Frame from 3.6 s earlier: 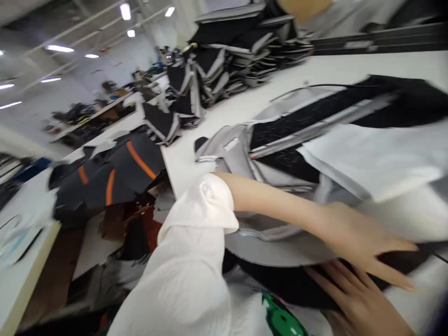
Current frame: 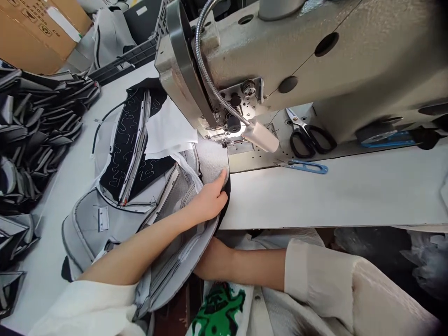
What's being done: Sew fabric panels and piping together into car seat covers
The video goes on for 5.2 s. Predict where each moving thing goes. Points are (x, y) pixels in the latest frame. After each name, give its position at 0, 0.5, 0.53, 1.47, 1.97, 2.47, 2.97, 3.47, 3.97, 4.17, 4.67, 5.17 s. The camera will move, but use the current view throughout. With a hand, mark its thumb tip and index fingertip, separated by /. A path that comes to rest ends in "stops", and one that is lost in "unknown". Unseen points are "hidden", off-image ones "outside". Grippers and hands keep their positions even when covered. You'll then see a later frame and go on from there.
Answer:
grey and black seat cover assembly: (147, 196) (149, 182) (149, 181) (151, 178) (153, 167) (153, 164) (154, 170) (155, 165) (158, 160) (155, 154) (158, 153) (154, 156)
black fabric panel with grey backing: (223, 210) (226, 188) (226, 188) (194, 261) (203, 244) (187, 247) (198, 248) (220, 228) (230, 215) (227, 214) (227, 214) (218, 213)
left hand: (223, 192)/(223, 169) (221, 172)/(225, 152) (221, 170)/(225, 151) (207, 194)/(220, 170) (209, 177)/(220, 154) (198, 189)/(209, 170) (211, 190)/(219, 166) (218, 167)/(223, 150) (213, 168)/(222, 151) (212, 172)/(222, 151) (216, 164)/(223, 157) (213, 181)/(211, 160)
right hand: (187, 259)/(180, 258) (191, 238)/(184, 240) (191, 236)/(185, 238) (193, 253)/(187, 248) (209, 237)/(202, 231) (211, 232)/(208, 231) (215, 243)/(207, 232) (241, 216)/(228, 214) (240, 188)/(227, 192) (242, 193)/(224, 192) (236, 191)/(220, 190) (235, 217)/(214, 218)

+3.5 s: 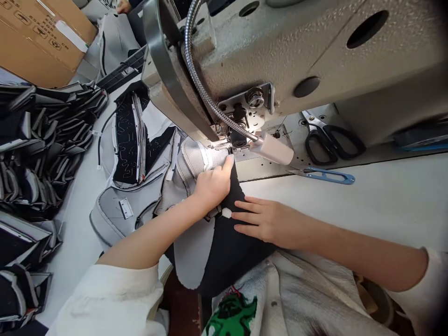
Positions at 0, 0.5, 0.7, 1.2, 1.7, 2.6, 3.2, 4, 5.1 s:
grey and black seat cover assembly: (158, 177) (160, 172) (156, 167) (159, 166) (156, 169) (157, 169) (158, 169) (155, 169) (154, 168)
black fabric panel with grey backing: (227, 245) (238, 231) (235, 229) (235, 229) (224, 229) (230, 244) (230, 248) (227, 248) (216, 224)
left hand: (223, 176)/(228, 156) (218, 177)/(227, 158) (216, 181)/(227, 159) (220, 173)/(228, 164) (218, 191)/(215, 169) (219, 189)/(226, 172) (223, 175)/(228, 155) (226, 171)/(232, 157) (225, 165)/(230, 157)
right hand: (250, 231)/(236, 228) (248, 200)/(234, 204) (250, 205)/(230, 204) (243, 203)/(226, 201) (243, 233)/(220, 235) (229, 223)/(213, 222) (230, 231)/(209, 225) (225, 232)/(207, 227) (229, 208)/(217, 203)

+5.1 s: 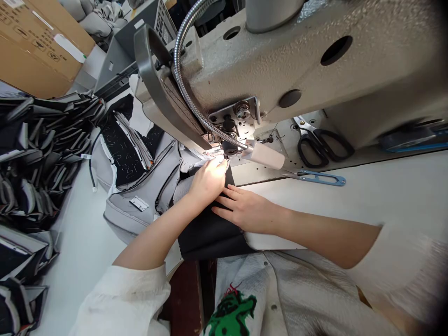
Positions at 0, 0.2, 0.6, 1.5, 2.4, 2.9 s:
grey and black seat cover assembly: (150, 175) (148, 170) (142, 166) (141, 167) (148, 170) (145, 165)
left hand: (221, 169)/(226, 162) (221, 174)/(225, 162) (221, 173)/(228, 165) (223, 176)/(225, 165) (220, 182)/(226, 164) (221, 191)/(224, 163)
right hand: (226, 212)/(214, 208) (231, 203)/(222, 205) (239, 167)/(231, 164) (237, 168)/(228, 161) (231, 220)/(220, 216) (250, 250)/(217, 236)

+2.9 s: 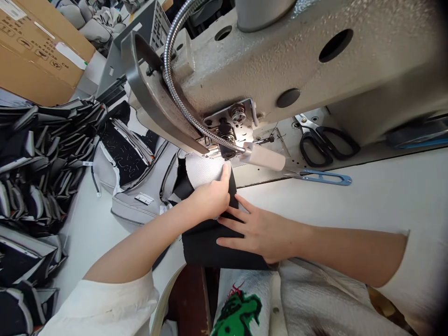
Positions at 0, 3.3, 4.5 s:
grey and black seat cover assembly: (146, 170) (127, 155) (138, 156)
black fabric panel with grey backing: (214, 235) (153, 261) (212, 252)
left hand: (222, 193)/(225, 165) (165, 175)/(193, 199) (213, 167)/(219, 166)
right hand: (253, 253)/(219, 240) (228, 167)/(228, 169) (237, 192)/(220, 179)

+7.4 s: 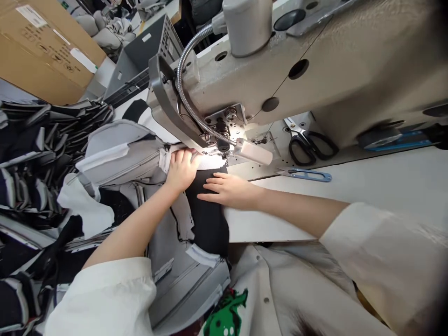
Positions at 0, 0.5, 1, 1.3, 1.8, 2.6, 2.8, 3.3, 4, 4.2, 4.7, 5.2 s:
grey and black seat cover assembly: (133, 219) (139, 215) (138, 220) (138, 221) (143, 220) (134, 239) (135, 242) (138, 237) (153, 233) (154, 234) (157, 230) (162, 223)
black fabric panel with grey backing: (209, 213) (216, 207) (215, 215) (211, 223) (206, 223) (204, 214) (201, 207) (210, 210) (219, 227) (218, 220) (220, 201) (224, 183)
left hand: (196, 164)/(201, 156) (203, 166)/(220, 164) (216, 169)/(221, 162) (210, 172)/(222, 161) (215, 174)/(226, 165) (185, 212)/(177, 193) (175, 197)/(179, 186) (187, 207)/(198, 199) (208, 217)/(222, 195) (207, 212)/(220, 193) (211, 192)/(220, 180) (218, 173)/(223, 166)
right hand: (218, 199)/(201, 196) (235, 219)/(216, 211) (224, 207)/(209, 198) (218, 221)/(203, 218) (206, 212)/(196, 208) (206, 213)/(197, 212) (209, 211)/(199, 210) (228, 228)/(216, 234) (217, 193)/(220, 194) (229, 223)/(225, 222) (224, 232)/(215, 222) (228, 210)/(223, 204)

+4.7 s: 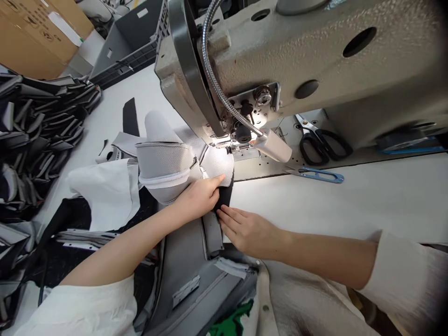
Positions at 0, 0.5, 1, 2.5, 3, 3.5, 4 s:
grey and black seat cover assembly: (154, 229) (160, 221) (165, 219) (170, 218) (172, 213) stops
black fabric panel with grey backing: (224, 199) (229, 180) (232, 172) hidden hidden hidden hidden
left hand: (215, 189)/(224, 176) (223, 168)/(228, 161) (232, 160)/(230, 164) (214, 177)/(227, 161) (220, 173)/(228, 161) (223, 177)/(233, 167) (221, 178)/(231, 168)
right hand: (228, 232)/(218, 220) (232, 209)/(226, 202) (235, 209)/(232, 198) (220, 203)/(216, 193) (214, 205)/(211, 190) (218, 207)/(222, 209) (218, 205)/(220, 207)

